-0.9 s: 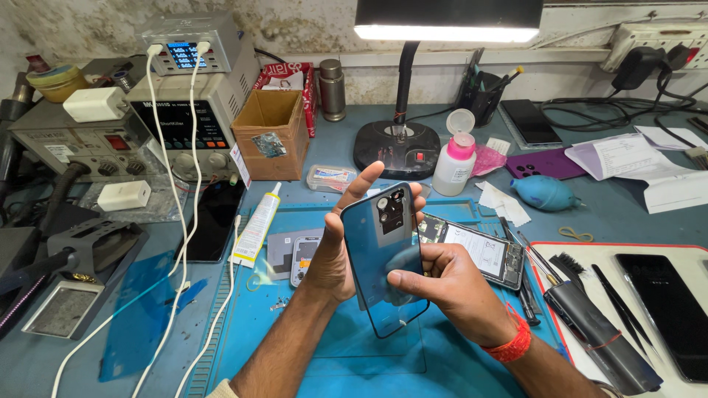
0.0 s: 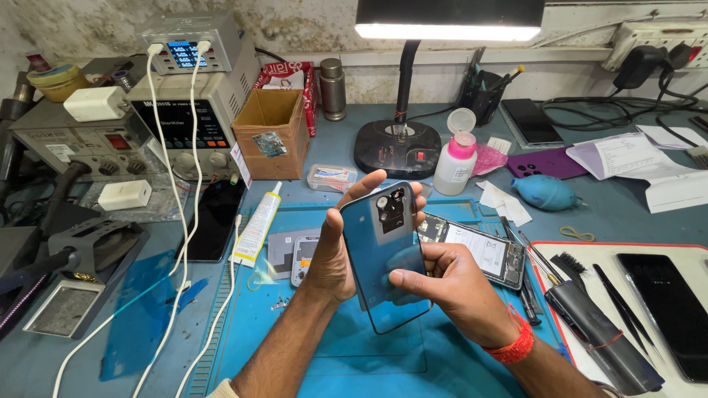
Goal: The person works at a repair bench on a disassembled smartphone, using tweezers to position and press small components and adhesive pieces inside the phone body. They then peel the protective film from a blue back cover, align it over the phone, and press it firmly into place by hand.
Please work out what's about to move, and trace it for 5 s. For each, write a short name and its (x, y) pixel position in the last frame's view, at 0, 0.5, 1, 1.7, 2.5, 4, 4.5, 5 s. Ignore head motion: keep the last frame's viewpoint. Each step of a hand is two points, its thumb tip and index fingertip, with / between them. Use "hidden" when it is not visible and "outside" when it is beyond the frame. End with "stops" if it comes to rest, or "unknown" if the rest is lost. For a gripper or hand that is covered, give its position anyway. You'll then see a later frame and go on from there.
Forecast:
blue phone back cover: (385, 258) (383, 252) (375, 243) (374, 240) (377, 243) (380, 248) (383, 250) (370, 235)
left hand: (327, 214)/(382, 173) (323, 209)/(376, 168) (309, 196)/(363, 160) (310, 195)/(360, 159) (311, 194)/(359, 160) (311, 197)/(356, 165) (315, 198)/(358, 168) (298, 184)/(343, 160)
right hand: (398, 276)/(392, 274) (398, 272)/(388, 262) (398, 274)/(387, 254) (395, 274)/(385, 256) (397, 274)/(385, 252) stops

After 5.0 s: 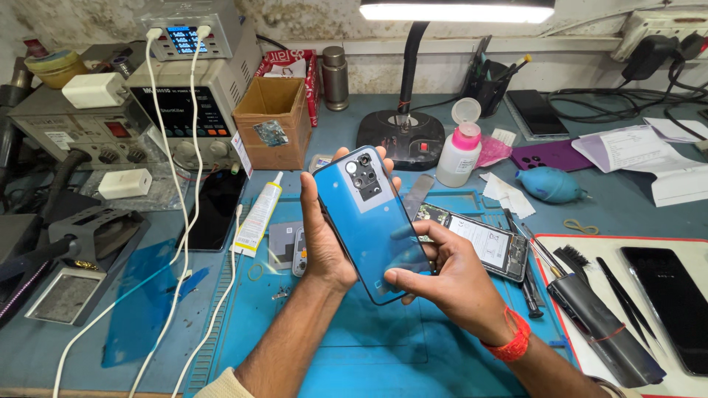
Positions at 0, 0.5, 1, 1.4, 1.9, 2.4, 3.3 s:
blue phone back cover: (372, 226) (370, 225) (365, 222) (351, 215) (348, 215) (347, 215) (342, 213)
left hand: (299, 174)/(345, 150) (294, 174)/(339, 150) (289, 174)/(333, 142) (268, 179)/(309, 140) (266, 182)/(304, 140) (263, 182)/(302, 137) (257, 185)/(290, 136)
right hand: (389, 275)/(390, 242) (387, 277)/(393, 243) (390, 275)/(395, 233) (389, 273)/(399, 230) (389, 274)/(398, 230) (395, 271)/(401, 228) (392, 276)/(399, 224)

